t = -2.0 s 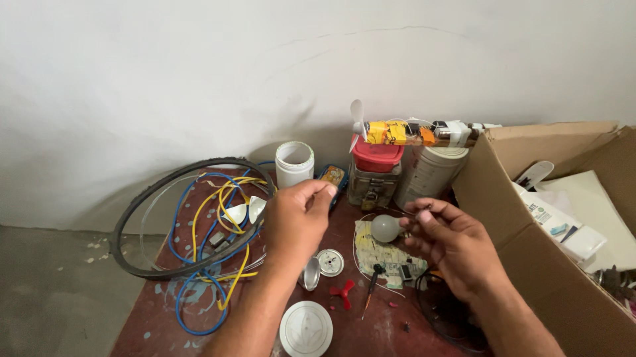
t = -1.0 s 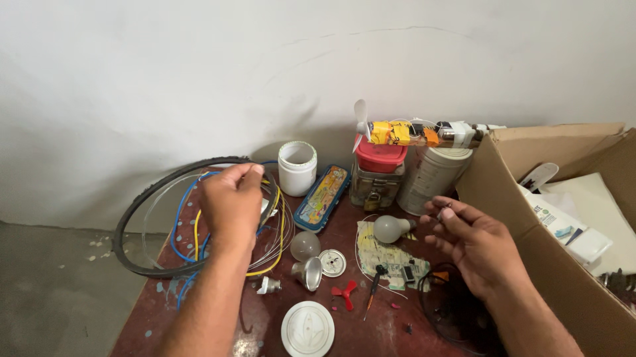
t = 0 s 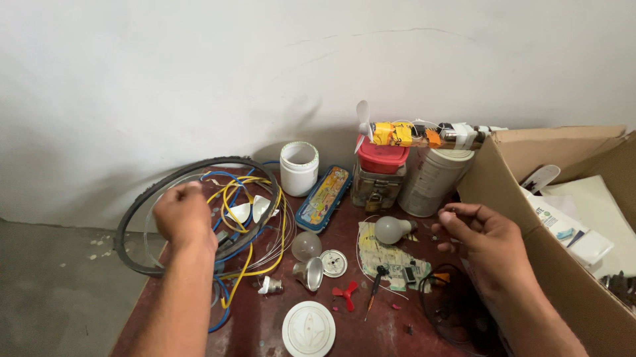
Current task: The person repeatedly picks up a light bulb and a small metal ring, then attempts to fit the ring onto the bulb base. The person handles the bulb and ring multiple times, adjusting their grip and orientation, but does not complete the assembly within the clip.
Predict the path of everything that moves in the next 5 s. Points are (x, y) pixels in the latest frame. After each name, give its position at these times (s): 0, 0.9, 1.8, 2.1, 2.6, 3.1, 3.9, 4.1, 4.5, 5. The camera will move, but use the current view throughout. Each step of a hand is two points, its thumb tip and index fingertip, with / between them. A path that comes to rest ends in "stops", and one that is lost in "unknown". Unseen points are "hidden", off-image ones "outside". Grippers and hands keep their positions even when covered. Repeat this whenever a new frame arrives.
small metal motor rotor with copper winding: (449, 211) (406, 223) (417, 222) (425, 221) (438, 217) (443, 211) (453, 209) (459, 214) (455, 210) (404, 222)
thin copper wire: hidden hidden (399, 221) (400, 221) (388, 208) hidden hidden hidden hidden hidden
left hand: (196, 185)/(198, 185) (393, 223)/(389, 225) (385, 223)/(383, 218) (379, 217)/(379, 214) (340, 195)/(337, 192) (298, 183)/(294, 180) (230, 178)/(227, 178) (217, 182)/(212, 181) (219, 193)/(220, 189) (328, 186)/(332, 171)
right hand: (449, 216)/(446, 211) (407, 229)/(398, 222) (418, 227)/(411, 222) (419, 221)/(421, 219) (435, 218)/(433, 216) (447, 216)/(438, 212) (454, 217)/(447, 210) (452, 217)/(459, 214) (451, 214)/(449, 206) (404, 229)/(401, 219)

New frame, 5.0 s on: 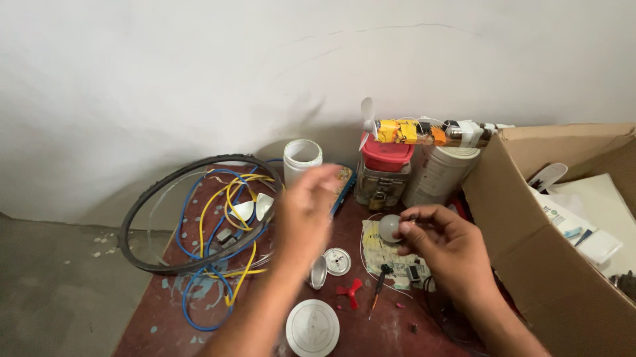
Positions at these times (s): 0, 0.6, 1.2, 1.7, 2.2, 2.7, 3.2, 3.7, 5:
small metal motor rotor with copper winding: (408, 220) (408, 223) (422, 215) (428, 214) (427, 211) (433, 213) (442, 208) (442, 209) (461, 210)
thin copper wire: hidden hidden (406, 217) (395, 205) (389, 202) (384, 200) (378, 195) hidden hidden
left hand: (332, 184)/(336, 169) (394, 227)/(392, 220) (391, 216)/(390, 215) (365, 197)/(361, 196) (351, 192)/(347, 191) (332, 186)/(329, 185) (313, 181)/(310, 181) (297, 176)/(293, 174) (243, 168)/(240, 166)
right hand: (408, 227)/(404, 217) (412, 230)/(403, 220) (426, 220)/(414, 214) (431, 220)/(418, 215) (431, 219)/(420, 214) (438, 217)/(425, 214) (446, 214)/(435, 208) (445, 216)/(434, 212) (453, 212)/(452, 205)

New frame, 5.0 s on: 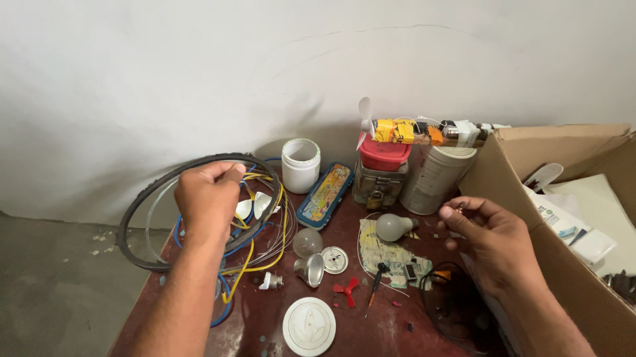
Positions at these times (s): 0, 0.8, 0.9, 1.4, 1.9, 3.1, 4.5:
small metal motor rotor with copper winding: (456, 209) (457, 203) (457, 204) (424, 215) (409, 230) (436, 208) (445, 205)
left hand: (239, 167)/(237, 165) (185, 173)/(184, 175) (184, 176)/(181, 176) (245, 183)/(233, 148) (405, 219)/(397, 225) (354, 191)/(357, 190) (264, 169)/(260, 169)
right hand: (448, 210)/(448, 204) (456, 209)/(449, 197) (454, 210)/(453, 200) (421, 221)/(417, 212) (405, 236)/(398, 224) (441, 211)/(435, 206) (449, 211)/(438, 205)

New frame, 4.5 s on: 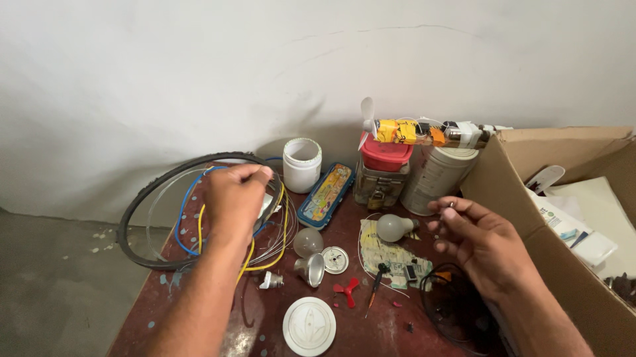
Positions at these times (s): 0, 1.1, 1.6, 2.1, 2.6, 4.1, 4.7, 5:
small metal motor rotor with copper winding: (448, 206) (450, 208) (455, 206) (462, 207) (435, 219) (415, 228) stops
left hand: (268, 168)/(264, 168) (235, 170)/(227, 170) (220, 170)/(214, 169) (199, 171)/(194, 171) (244, 178)/(235, 157) (405, 213)/(406, 231) (400, 233)/(393, 227) (403, 232)/(397, 228)
right hand: (452, 213)/(442, 207) (443, 213)/(439, 211) (463, 210)/(456, 205) (459, 209)/(458, 202) (425, 222)/(429, 215) (407, 235)/(407, 223) (412, 241)/(406, 227) (412, 240)/(408, 226)

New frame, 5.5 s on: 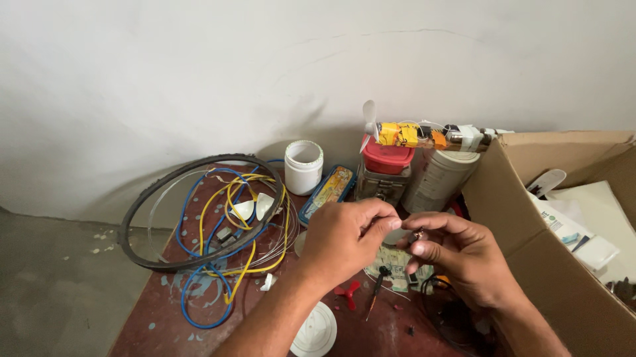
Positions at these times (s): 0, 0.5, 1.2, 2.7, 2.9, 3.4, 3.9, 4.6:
small metal motor rotor with copper winding: (416, 236) (421, 233) (427, 218) (452, 216) (451, 212) (456, 213) (451, 216) (411, 230)
thin copper wire: (405, 229) (409, 229) (399, 213) hidden hidden hidden hidden hidden
left hand: (398, 221)/(395, 219) (398, 225)/(394, 223) (375, 208)/(372, 208) (293, 179)/(287, 177) (277, 176)/(272, 175) (245, 179)/(242, 179) (234, 191)/(229, 188) (403, 214)/(398, 232)
right hand: (418, 246)/(410, 228) (421, 239)/(419, 225) (429, 225)/(419, 214) (443, 214)/(446, 209) (448, 216)/(444, 207) (450, 215)/(446, 208) (443, 218)/(447, 211) (406, 237)/(405, 224)

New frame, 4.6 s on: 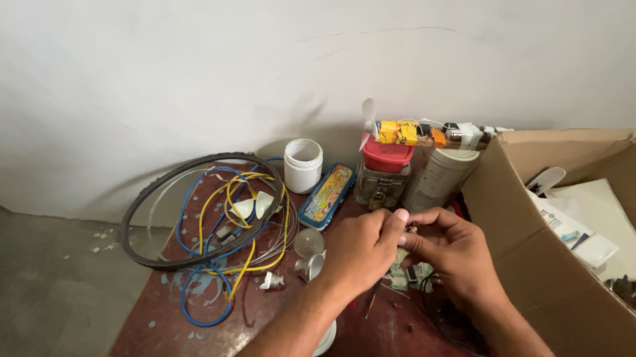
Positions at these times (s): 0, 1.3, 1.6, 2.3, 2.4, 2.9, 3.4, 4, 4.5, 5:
small metal motor rotor with copper winding: (410, 229) (423, 220) (424, 218) (448, 211) (447, 208) (445, 211) (446, 209) (433, 221) (437, 222) (444, 225)
thin copper wire: hidden (400, 214) (399, 213) (387, 198) (384, 196) (375, 196) hidden hidden hidden hidden
left hand: (401, 214)/(397, 231) (377, 210)/(376, 210) (374, 207)/(373, 207) (327, 184)/(327, 185) (321, 182)/(321, 183) (307, 179)/(306, 179) (294, 175)/(293, 174) (275, 167)/(274, 168) (253, 161)/(250, 162) (241, 162)/(237, 163)
right hand: (405, 236)/(404, 223) (425, 223)/(418, 218) (430, 224)/(417, 217) (444, 210)/(444, 207) (448, 210)/(441, 205) (455, 214)/(441, 211) (449, 215)/(448, 190) (440, 228)/(420, 216) (446, 225)/(432, 218) (451, 218)/(437, 222)

